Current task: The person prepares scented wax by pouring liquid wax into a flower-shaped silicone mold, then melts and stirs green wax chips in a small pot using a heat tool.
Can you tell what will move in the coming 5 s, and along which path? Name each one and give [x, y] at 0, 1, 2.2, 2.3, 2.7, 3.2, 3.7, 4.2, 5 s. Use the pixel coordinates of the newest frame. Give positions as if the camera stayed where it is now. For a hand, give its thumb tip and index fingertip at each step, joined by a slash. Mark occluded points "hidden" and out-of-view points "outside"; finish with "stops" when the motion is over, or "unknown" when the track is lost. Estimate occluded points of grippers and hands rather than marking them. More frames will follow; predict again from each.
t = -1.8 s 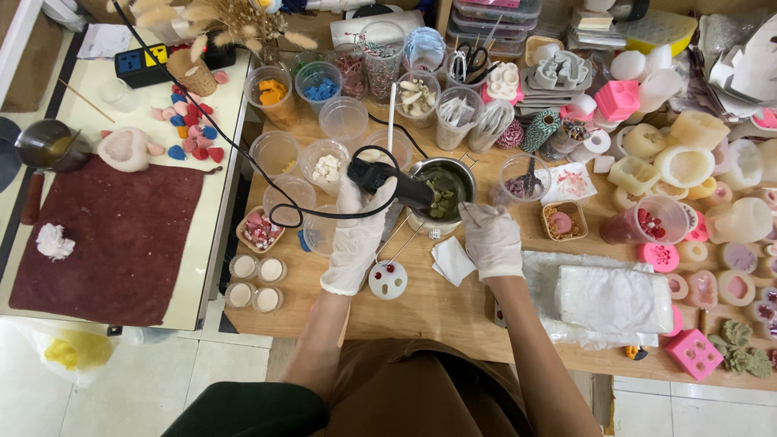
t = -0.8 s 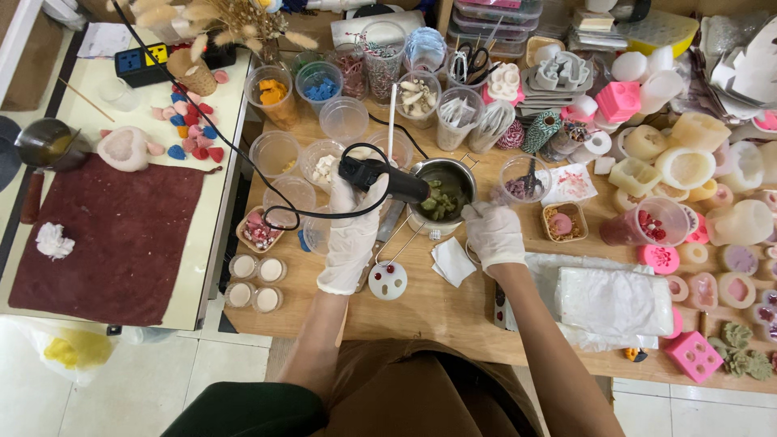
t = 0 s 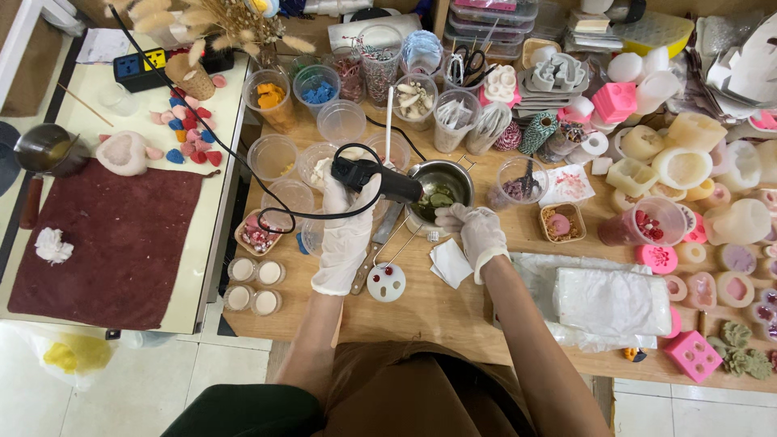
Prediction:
metal stirring spoon: [437, 209] [449, 215] [464, 204] [463, 203] [452, 186] [452, 193] [458, 195] [456, 211] [453, 215]
left hand: [378, 181]/[364, 157] [387, 181]/[375, 161] [387, 189]/[371, 164] [388, 187]/[373, 163] [380, 181]/[370, 162] [379, 179]/[364, 158] [381, 180]/[367, 158] [383, 181]/[371, 161] [395, 189]/[380, 165]
right hand: [455, 205]/[442, 212] [465, 216]/[455, 221] [464, 221]/[466, 216] [464, 222]/[467, 216] [465, 195]/[467, 193] [463, 195]/[467, 199] [471, 195]/[478, 199] [469, 207]/[462, 214] [468, 217]/[465, 217]

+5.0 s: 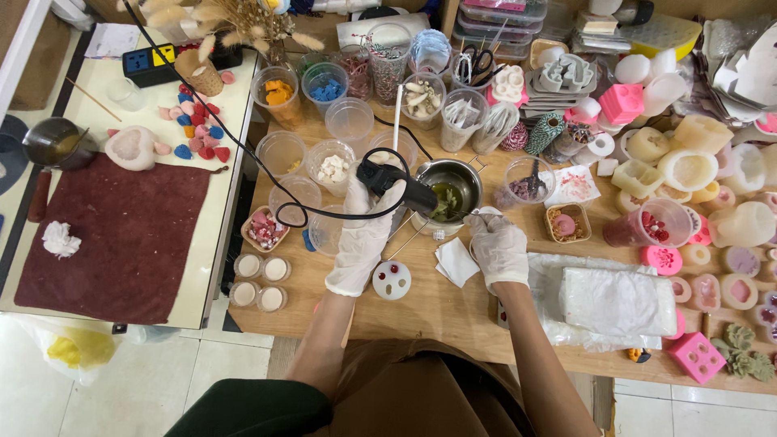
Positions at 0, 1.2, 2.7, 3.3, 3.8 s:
right hand: [474, 217]/[471, 217] [473, 217]/[468, 232] [565, 224]/[574, 217] [571, 217]/[582, 210] [565, 225]/[583, 220]

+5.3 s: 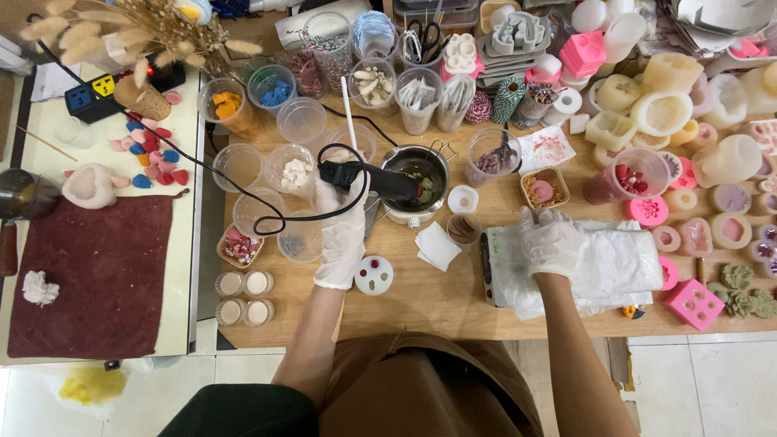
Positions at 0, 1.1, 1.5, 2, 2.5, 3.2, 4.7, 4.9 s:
left hand: [364, 176]/[353, 161] [355, 180]/[339, 163] [351, 179]/[337, 160] [352, 178]/[336, 160] [351, 179]/[332, 160] [351, 181]/[332, 161] [352, 182]/[336, 182] [346, 183]/[329, 184]
right hand: [525, 211]/[538, 215] [526, 211]/[538, 216] [526, 209]/[539, 217] [525, 211]/[539, 217] [525, 211]/[536, 218] [525, 212]/[538, 219] [441, 161]/[452, 162] [449, 157]/[453, 155]

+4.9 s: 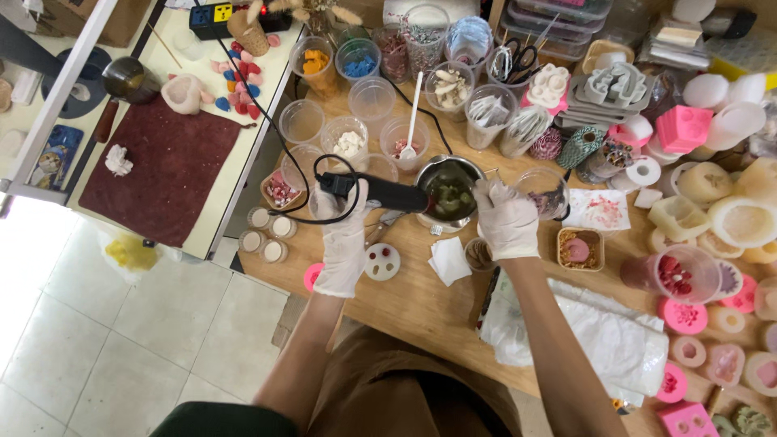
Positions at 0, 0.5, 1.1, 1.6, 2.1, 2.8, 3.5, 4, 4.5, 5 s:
black corded heat gun: [376, 192] [374, 184] [362, 181] [365, 183] stops
metal stirring spoon: [464, 191] [463, 212] [450, 212] [459, 200] hidden hidden [450, 219] [461, 196] [453, 189] [455, 204]
left hand: [362, 186]/[347, 181] [358, 178]/[340, 159] [349, 176]/[331, 156] stops
right hand: [477, 192]/[483, 191] [473, 212]/[486, 218] [474, 215]/[471, 222] [472, 215]/[478, 216] [538, 208]/[520, 222] [482, 388]/[473, 385] [452, 222]/[457, 250] [479, 202]/[487, 202] [462, 193]/[468, 183] [468, 200]/[465, 205]

